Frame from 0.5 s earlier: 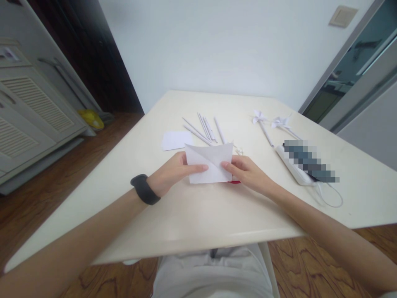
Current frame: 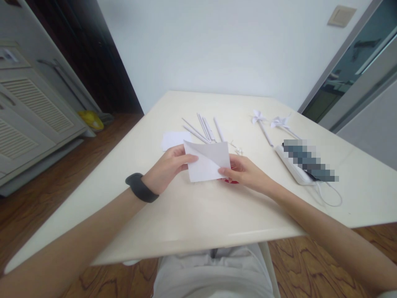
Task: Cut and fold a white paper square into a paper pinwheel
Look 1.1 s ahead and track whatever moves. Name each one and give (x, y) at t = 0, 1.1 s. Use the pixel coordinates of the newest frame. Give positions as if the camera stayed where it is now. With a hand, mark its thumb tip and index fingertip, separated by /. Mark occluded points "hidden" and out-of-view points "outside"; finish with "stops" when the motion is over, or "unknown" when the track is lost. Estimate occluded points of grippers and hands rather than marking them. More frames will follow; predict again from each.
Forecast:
creased white paper square: (208, 161) (218, 155)
left hand: (201, 155)/(207, 148) (207, 159)/(210, 165)
right hand: (221, 171)/(216, 170) (232, 150)/(232, 157)

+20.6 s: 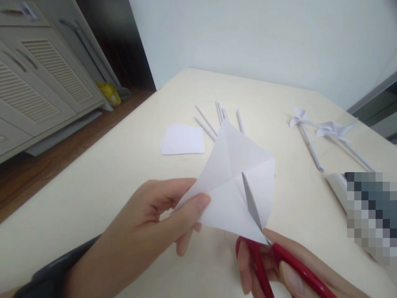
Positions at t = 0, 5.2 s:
creased white paper square: (233, 179) (238, 188)
left hand: (202, 199)/(187, 242) (210, 206)/(186, 253)

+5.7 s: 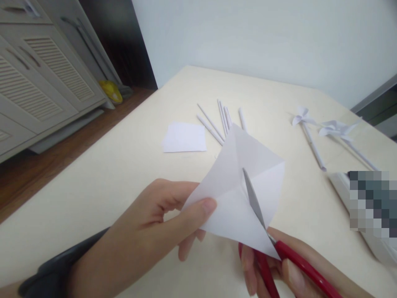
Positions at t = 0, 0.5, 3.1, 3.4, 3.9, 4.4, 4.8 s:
creased white paper square: (241, 187) (241, 190) (243, 194) (243, 194) (208, 148) (245, 227) (254, 238)
red-handled scissors: hidden (272, 238) hidden (269, 237) (266, 245) (315, 210) (320, 215)
left hand: (212, 206)/(188, 253) (214, 207)/(190, 252) (213, 213)/(191, 253) (213, 213)/(189, 256) (183, 164)/(156, 200) (213, 215)/(179, 247) (220, 216)/(204, 253)

